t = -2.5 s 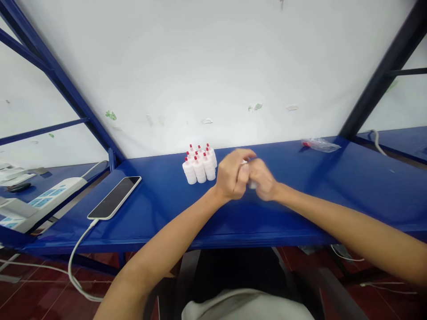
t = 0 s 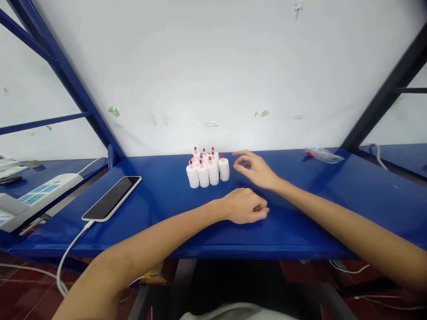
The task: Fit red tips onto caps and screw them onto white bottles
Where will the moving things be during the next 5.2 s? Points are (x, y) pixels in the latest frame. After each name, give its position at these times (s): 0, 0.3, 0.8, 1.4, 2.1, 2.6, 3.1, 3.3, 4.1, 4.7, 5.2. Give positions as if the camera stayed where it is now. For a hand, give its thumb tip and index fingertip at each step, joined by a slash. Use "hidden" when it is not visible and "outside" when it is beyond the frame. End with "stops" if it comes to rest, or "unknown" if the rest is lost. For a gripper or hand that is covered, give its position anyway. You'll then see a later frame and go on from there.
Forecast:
stack of white nozzle caps: (224, 169) (224, 169) (237, 174) (250, 185) (244, 191) (238, 195) (238, 196) (238, 195) (238, 196) (235, 197) (238, 190)
white nozzle cap: hidden hidden hidden hidden hidden hidden hidden hidden (246, 188) (250, 167) hidden
small red tip: (222, 156) (228, 158) (238, 161) (255, 171) (253, 171) hidden hidden hidden hidden hidden hidden
left hand: (269, 211)/(253, 215) (252, 201)/(238, 207) (255, 209)/(251, 210) (253, 184)/(249, 179) (249, 175)/(252, 182) (248, 180)/(251, 189) (249, 182)/(252, 188) (248, 182)/(252, 188) (249, 182)/(254, 194) (248, 174)/(248, 190) (247, 180)/(248, 186)
right hand: (236, 166)/(236, 168) (224, 159)/(226, 150) (238, 168)/(237, 169) (252, 177)/(251, 176) (249, 176)/(249, 175) (243, 175)/(252, 185) (241, 173)/(252, 184) (240, 174)/(252, 185) (254, 171)/(257, 172) (249, 162)/(254, 171) (247, 169)/(249, 177)

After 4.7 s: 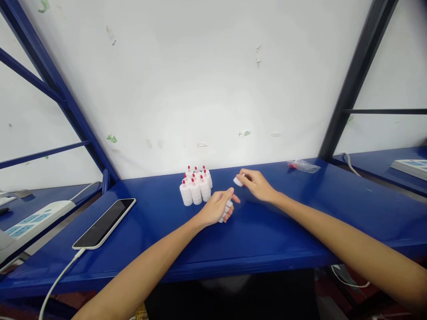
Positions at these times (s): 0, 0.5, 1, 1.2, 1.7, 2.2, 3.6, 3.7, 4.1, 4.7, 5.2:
stack of white nozzle caps: (226, 212) (228, 204) (227, 200) (227, 198) (227, 195) (226, 197) (225, 199) (228, 201) (227, 207) (229, 202) (229, 202)
white nozzle cap: (238, 181) hidden hidden hidden hidden (234, 200) stops
left hand: (234, 188)/(237, 204) (235, 194)/(237, 200) (235, 198)/(232, 204) (234, 197)/(234, 202) (236, 196)/(232, 189) (237, 199)/(230, 193) (233, 199)/(232, 204) (235, 201)/(232, 205) (232, 207)/(228, 206) (229, 204)/(225, 202) (229, 201)/(225, 202)
right hand: (236, 178)/(242, 185) (235, 184)/(238, 191) (233, 180)/(243, 190) (244, 177)/(250, 183) (245, 180)/(243, 181) (231, 189)/(227, 188) (233, 197)/(235, 198) (234, 197)/(236, 198) (234, 204)/(238, 206) (232, 199)/(234, 202) (244, 181)/(244, 183)

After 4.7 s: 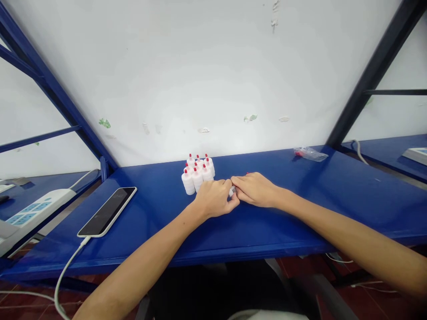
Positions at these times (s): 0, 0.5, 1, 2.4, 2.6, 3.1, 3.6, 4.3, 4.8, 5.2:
white nozzle cap: hidden (231, 191) (229, 188) (236, 179) (236, 185) (236, 185) hidden hidden hidden hidden
left hand: (233, 194)/(228, 192) (232, 191)/(227, 192) (234, 189)/(229, 193) (229, 190)/(226, 200) (229, 189)/(230, 197) (229, 185)/(227, 194) (229, 187)/(227, 196) (231, 184)/(228, 193) stops
right hand: (235, 189)/(237, 191) (248, 170)/(248, 172) (253, 167)/(247, 165) (237, 173)/(242, 176) (238, 170)/(241, 176) (236, 188)/(239, 190) (232, 191)/(236, 193) (228, 185)/(231, 181) (229, 182)/(234, 180) (230, 183)/(230, 177)

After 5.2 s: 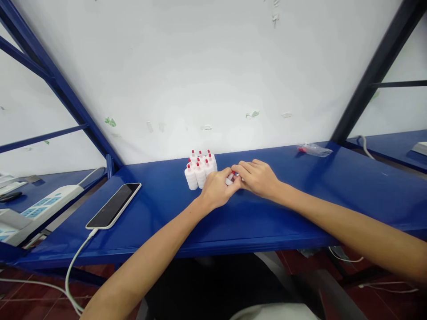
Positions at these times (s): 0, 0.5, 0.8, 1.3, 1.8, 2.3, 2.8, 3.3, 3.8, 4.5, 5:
left hand: (238, 177)/(232, 184) (236, 179)/(228, 186) (235, 181)/(229, 187) (237, 184)/(231, 190) (239, 181)/(231, 189) (236, 181)/(230, 188) (236, 181)/(230, 189) (237, 178)/(229, 187) (235, 180)/(228, 185) (236, 184)/(229, 188) (233, 187)/(230, 187)
right hand: (233, 176)/(233, 172) (231, 177)/(231, 174) (231, 178)/(233, 177) (230, 183)/(235, 180) (235, 179)/(237, 178) (234, 179)/(236, 179) (234, 179)/(236, 179) (234, 177)/(237, 177) (235, 177)/(233, 175) (234, 180)/(237, 181) (233, 184)/(240, 189)

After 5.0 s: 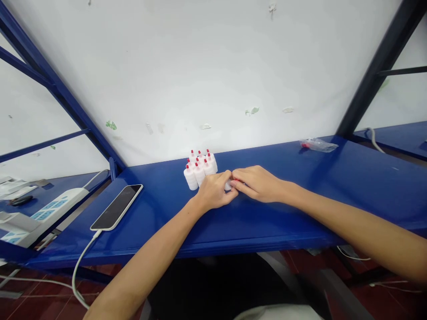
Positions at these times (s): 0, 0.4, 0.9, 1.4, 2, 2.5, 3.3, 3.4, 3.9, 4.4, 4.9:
stack of white nozzle caps: (228, 186) (228, 187) (229, 185) (230, 177) hidden hidden hidden hidden (226, 184) stops
white nozzle cap: hidden hidden (231, 184) (231, 175) (232, 177) (239, 167) (238, 173) stops
left hand: (232, 186)/(230, 186) (234, 185)/(230, 187) (234, 184)/(235, 182) (236, 180)/(232, 173) (240, 181)/(235, 173) (237, 176)/(233, 165) (230, 178)/(233, 172) (234, 182)/(235, 173) (234, 180)/(228, 188) (233, 180)/(227, 190) (231, 181)/(225, 191)
right hand: (232, 183)/(239, 188) (232, 184)/(237, 189) (249, 160)/(256, 168) (260, 168)/(261, 169) (235, 177)/(235, 174) (242, 165)/(242, 163) (237, 182)/(238, 181) (232, 191)/(232, 189) (234, 184)/(237, 187) (234, 187)/(237, 189) (232, 188)/(236, 191)

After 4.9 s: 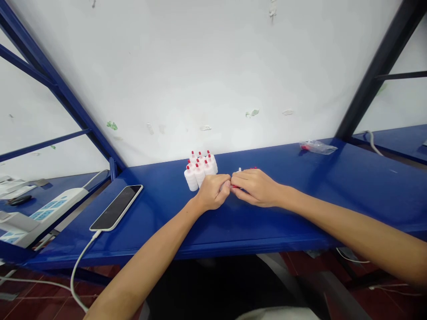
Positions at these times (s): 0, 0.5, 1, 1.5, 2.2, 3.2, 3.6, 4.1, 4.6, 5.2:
stack of white nozzle caps: (228, 187) (229, 188) (231, 189) (234, 172) (240, 175) (240, 178) (237, 171) (238, 166) stops
stack of white caps with red tips: (209, 170) (209, 170) (209, 170) (209, 170) (209, 170) (209, 170) (209, 170) (214, 180) (234, 184) (232, 184)
left hand: (231, 182)/(224, 192) (229, 186)/(223, 193) (230, 187)/(227, 194) (238, 175)/(237, 168) (244, 170)/(240, 169) (217, 164)/(217, 160) (207, 161)/(204, 160) (214, 166)/(211, 169) (239, 175)/(240, 177) (239, 182)/(237, 186)
right hand: (232, 189)/(236, 192) (232, 191)/(237, 196) (234, 189)/(245, 195) (259, 158)/(265, 165) (258, 165)/(262, 172) (246, 165)/(245, 166) (239, 173)/(237, 161) (242, 167)/(249, 174) (245, 166)/(248, 172) (234, 176)/(245, 184)

